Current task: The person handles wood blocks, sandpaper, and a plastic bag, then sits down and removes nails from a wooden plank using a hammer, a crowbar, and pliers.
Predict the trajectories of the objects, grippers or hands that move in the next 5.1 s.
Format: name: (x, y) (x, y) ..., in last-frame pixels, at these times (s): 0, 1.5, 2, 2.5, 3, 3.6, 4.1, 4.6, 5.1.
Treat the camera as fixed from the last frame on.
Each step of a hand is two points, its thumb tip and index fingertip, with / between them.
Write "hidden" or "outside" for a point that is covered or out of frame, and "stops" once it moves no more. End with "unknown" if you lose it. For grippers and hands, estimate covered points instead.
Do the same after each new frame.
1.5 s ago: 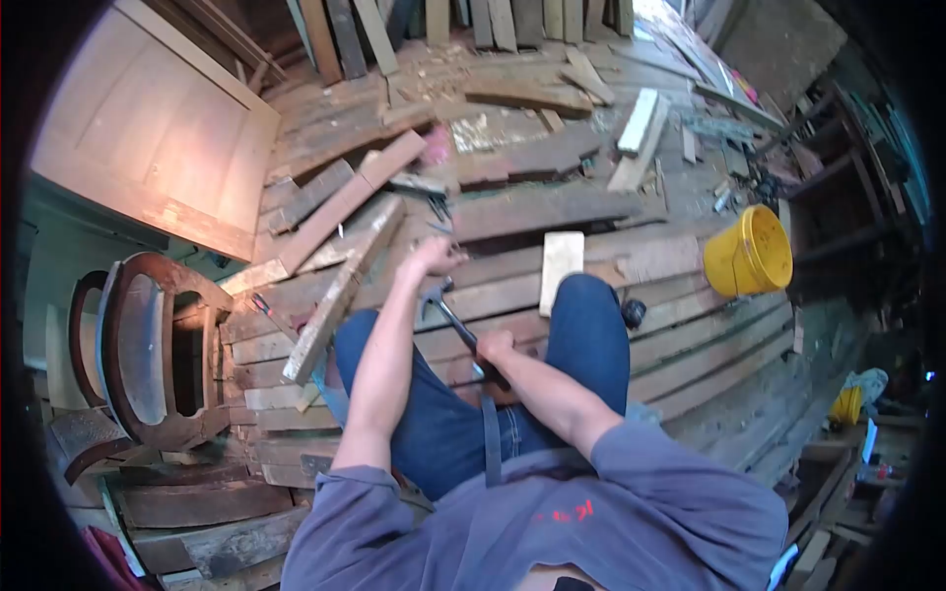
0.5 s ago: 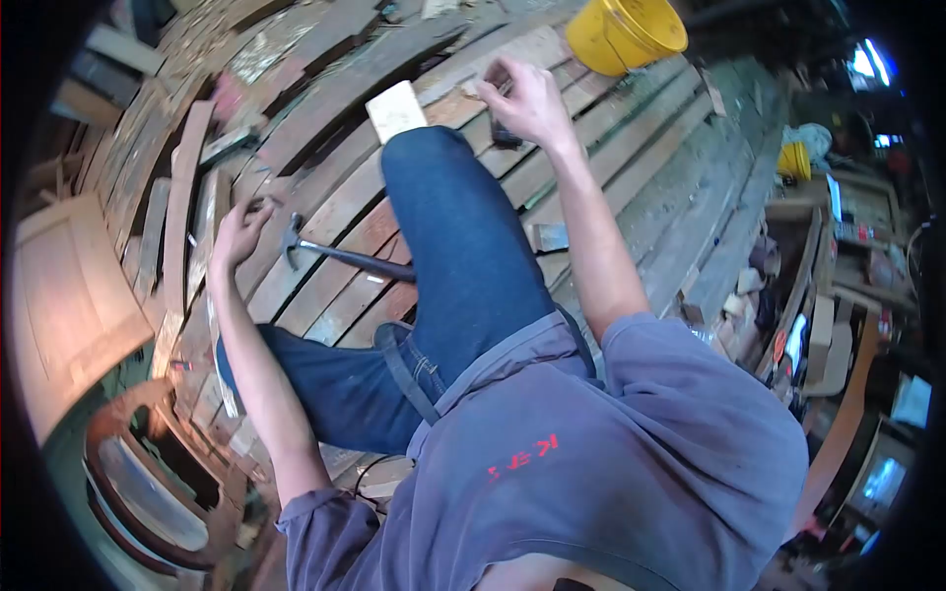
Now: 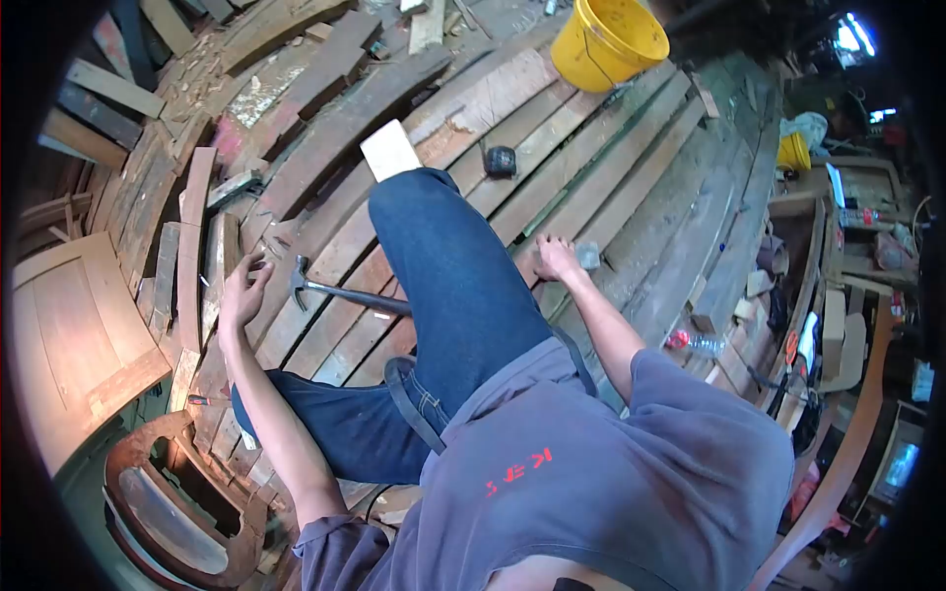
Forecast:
thick dark brown wooden plank: (352, 126) (352, 126) (367, 110) (346, 87) (361, 114) (337, 136) (341, 136) (345, 127) (342, 126)
left hand: (269, 266)/(260, 255) (297, 208)/(274, 177) (302, 192)/(277, 151) (286, 109)/(271, 77) (288, 195)/(272, 160) (265, 217)/(250, 218) (283, 230)/(250, 207) (262, 206)/(247, 182) (270, 200)/(253, 203)
right hand: (538, 267)/(543, 239) (354, 284)/(353, 256) (366, 267)/(371, 238) (380, 202)/(384, 180) (381, 201)/(382, 183) (370, 209)/(371, 192) (341, 216)/(345, 201) (494, 112)/(494, 96) (577, 175)/(579, 168)

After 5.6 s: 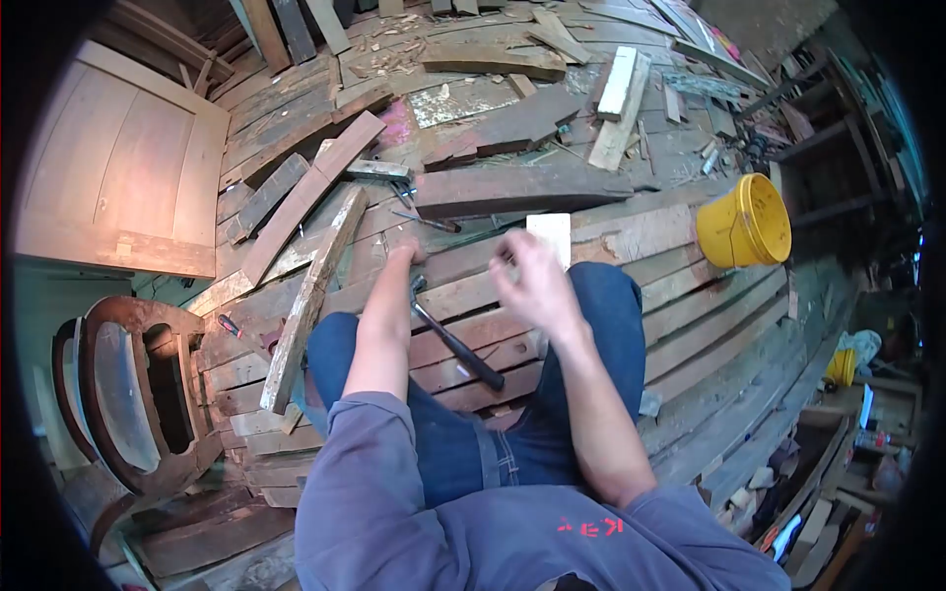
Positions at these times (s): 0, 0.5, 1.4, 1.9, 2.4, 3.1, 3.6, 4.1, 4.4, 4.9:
long steel crowbar: (510, 226) (510, 226) (510, 226) (510, 226) (510, 226) (529, 214) (534, 196) (541, 184) (568, 166) (571, 193)
left hand: (424, 253)/(414, 246) (470, 236)/(466, 238) (456, 233)/(466, 232) (441, 223)/(447, 232) (442, 255)/(421, 254) (438, 247)/(417, 246) (434, 224)/(418, 223) (438, 209)/(430, 188) (487, 176)/(483, 135) (405, 165)/(381, 174)
right hand: (499, 261)/(506, 256) (523, 259)/(526, 256) (543, 259)/(546, 259) (519, 259)/(523, 259) (514, 251)/(518, 251) (505, 259)/(511, 260) (486, 259)/(492, 258) (488, 247)/(494, 239) (501, 202)/(541, 157) (505, 186)/(520, 201)

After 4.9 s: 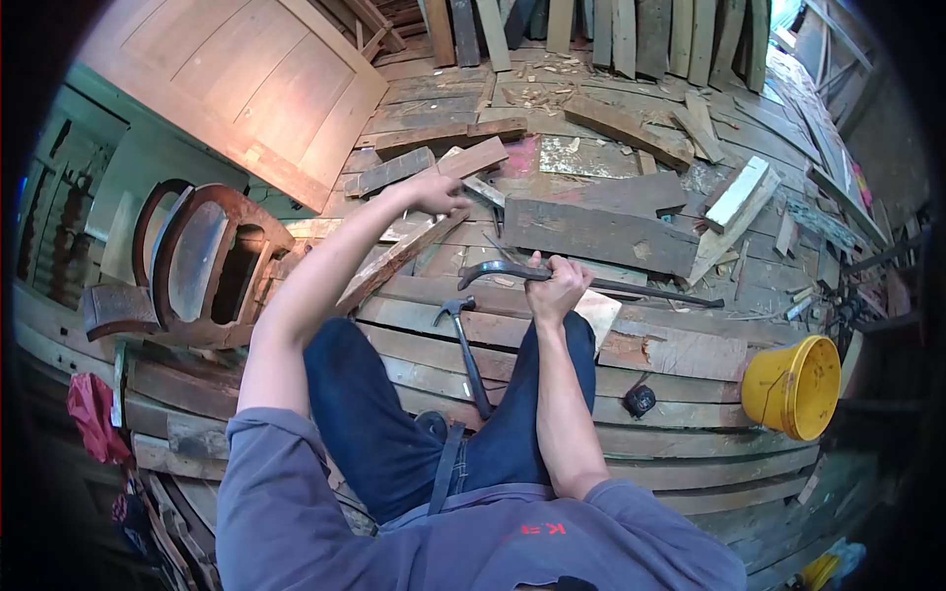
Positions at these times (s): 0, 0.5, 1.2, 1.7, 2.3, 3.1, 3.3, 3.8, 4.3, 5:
long steel crowbar: (594, 284) (559, 251) (523, 244) (531, 244) (573, 260) (598, 292) (598, 292) (598, 292) (598, 292) (615, 199)
long-handled pincer pliers: (498, 222) (498, 222) (496, 215) (474, 215) (430, 216) (500, 197) (497, 187) (527, 214) (528, 239) (453, 112)
left hand: (471, 206)/(454, 204) (472, 237)/(468, 244) (495, 223)/(491, 224) (482, 223)/(472, 221) (431, 203)/(418, 209) (445, 190)/(433, 204) (436, 180)/(425, 195) (495, 227)/(481, 227) (544, 231)/(541, 244) (454, 85)/(470, 114)
right hand: (539, 255)/(549, 273) (524, 243)/(533, 258) (512, 237)/(516, 249) (514, 244)/(521, 255) (515, 247)/(528, 251) (517, 275)/(526, 263) (520, 275)/(535, 262) (523, 261)/(530, 274) (530, 274)/(534, 274) (471, 211)/(504, 246)

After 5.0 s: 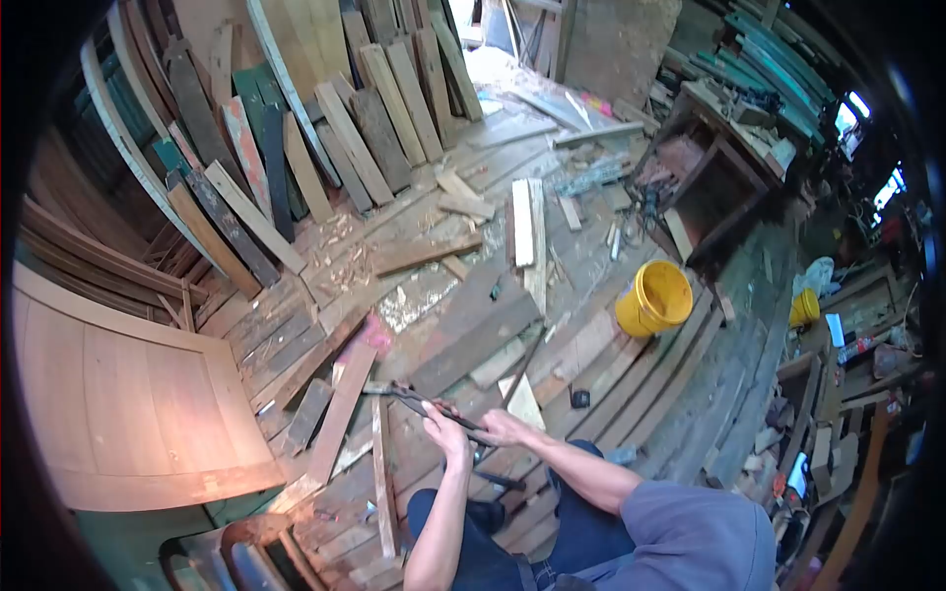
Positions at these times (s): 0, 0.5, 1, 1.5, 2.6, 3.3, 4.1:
long steel crowbar: (517, 381) (513, 444) (805, 466) (877, 491) (772, 413) (786, 408) (767, 448)
long-handled pincer pliers: (438, 414) (162, 465) (219, 475) (281, 445) (657, 364) (700, 379) (677, 344)
left hand: (425, 402)/(442, 407) (115, 451)/(154, 445) (185, 446)/(199, 457) (239, 384)/(247, 407) (651, 305)/(660, 322) (698, 337)/(703, 347) (671, 297)/(677, 306)
right hand: (471, 436)/(488, 431) (513, 419)/(501, 435) (912, 398)/(862, 437) unknown

